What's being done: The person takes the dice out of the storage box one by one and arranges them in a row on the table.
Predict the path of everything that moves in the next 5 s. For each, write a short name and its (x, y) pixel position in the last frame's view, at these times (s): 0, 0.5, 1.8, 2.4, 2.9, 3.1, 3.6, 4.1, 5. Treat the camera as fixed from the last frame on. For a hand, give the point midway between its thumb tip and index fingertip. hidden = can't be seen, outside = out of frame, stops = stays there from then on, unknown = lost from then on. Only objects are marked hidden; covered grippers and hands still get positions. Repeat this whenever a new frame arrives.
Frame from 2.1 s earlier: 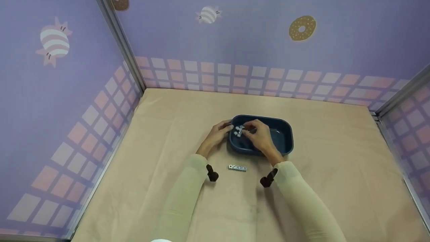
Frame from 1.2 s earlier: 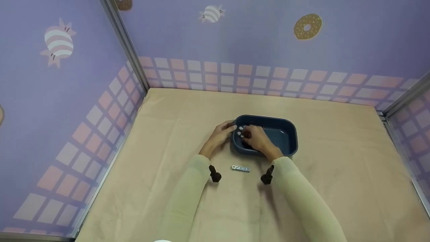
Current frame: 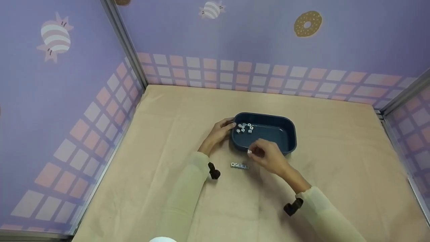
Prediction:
small white die: (249, 152) (251, 167) stops
right hand: (246, 150) (249, 166) (246, 166) (246, 166) (246, 165) (248, 151) (249, 126) (248, 129) (247, 132)

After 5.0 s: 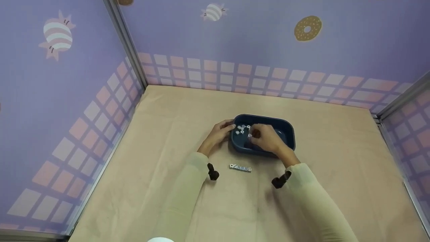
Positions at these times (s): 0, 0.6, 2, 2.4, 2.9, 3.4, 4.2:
small white die: (250, 136) (255, 163) (253, 170) stops
right hand: (247, 134) (251, 161) (248, 168) (248, 168) (248, 168) (247, 167) (257, 132)

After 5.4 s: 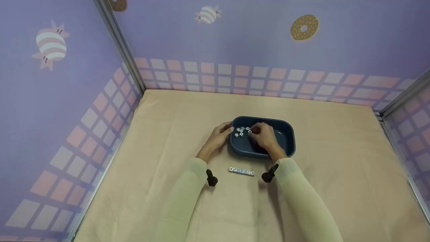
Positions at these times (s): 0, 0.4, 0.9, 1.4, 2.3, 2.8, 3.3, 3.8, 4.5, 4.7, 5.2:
small white die: (250, 131) (250, 131) (250, 132) (250, 133) (250, 133) (253, 138) (259, 168) (257, 173) stops
right hand: (248, 129) (248, 130) (248, 130) (249, 131) (248, 131) (249, 136) (256, 166) (254, 172) stops

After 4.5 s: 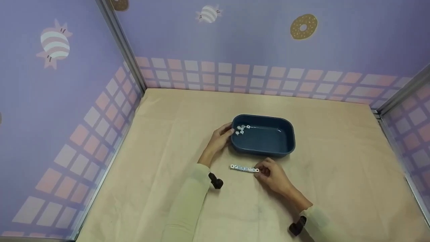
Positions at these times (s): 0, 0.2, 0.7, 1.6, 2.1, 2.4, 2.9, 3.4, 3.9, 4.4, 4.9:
small white die: (248, 126) (248, 126) (248, 126) (248, 126) (248, 126) (248, 127) (249, 133) (250, 131) (260, 153) (262, 170) (261, 171)
right hand: (252, 169) (252, 169) (252, 167) (250, 123) (247, 123) (245, 126) (247, 131) (247, 130) (256, 151) (259, 169) (257, 170)

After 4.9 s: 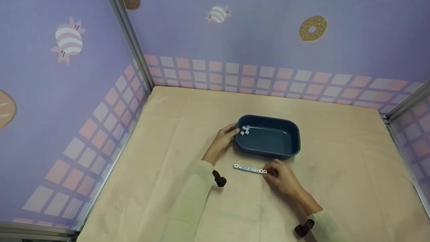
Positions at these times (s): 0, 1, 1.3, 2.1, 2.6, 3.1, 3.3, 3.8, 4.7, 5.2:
small white die: (247, 132) (247, 132) (247, 132) (247, 132) (247, 132) (249, 137) (250, 132) (262, 133) (270, 172) (269, 173)
right hand: (261, 170) (260, 170) (261, 165) (249, 129) (244, 131) (245, 134) (247, 130) (258, 132) (266, 171) (264, 171)

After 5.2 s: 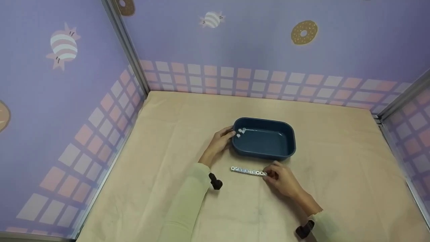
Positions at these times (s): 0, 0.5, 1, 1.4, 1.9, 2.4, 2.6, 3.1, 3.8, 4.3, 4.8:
small white die: (239, 136) (239, 136) (239, 136) (239, 136) (239, 136) (239, 136) (239, 136) (239, 136) (239, 139) (241, 131) (254, 142)
right hand: (261, 172) (260, 172) (260, 172) (262, 157) (251, 134) (238, 127) (238, 127) (237, 132) (237, 135) (238, 129) (251, 141)

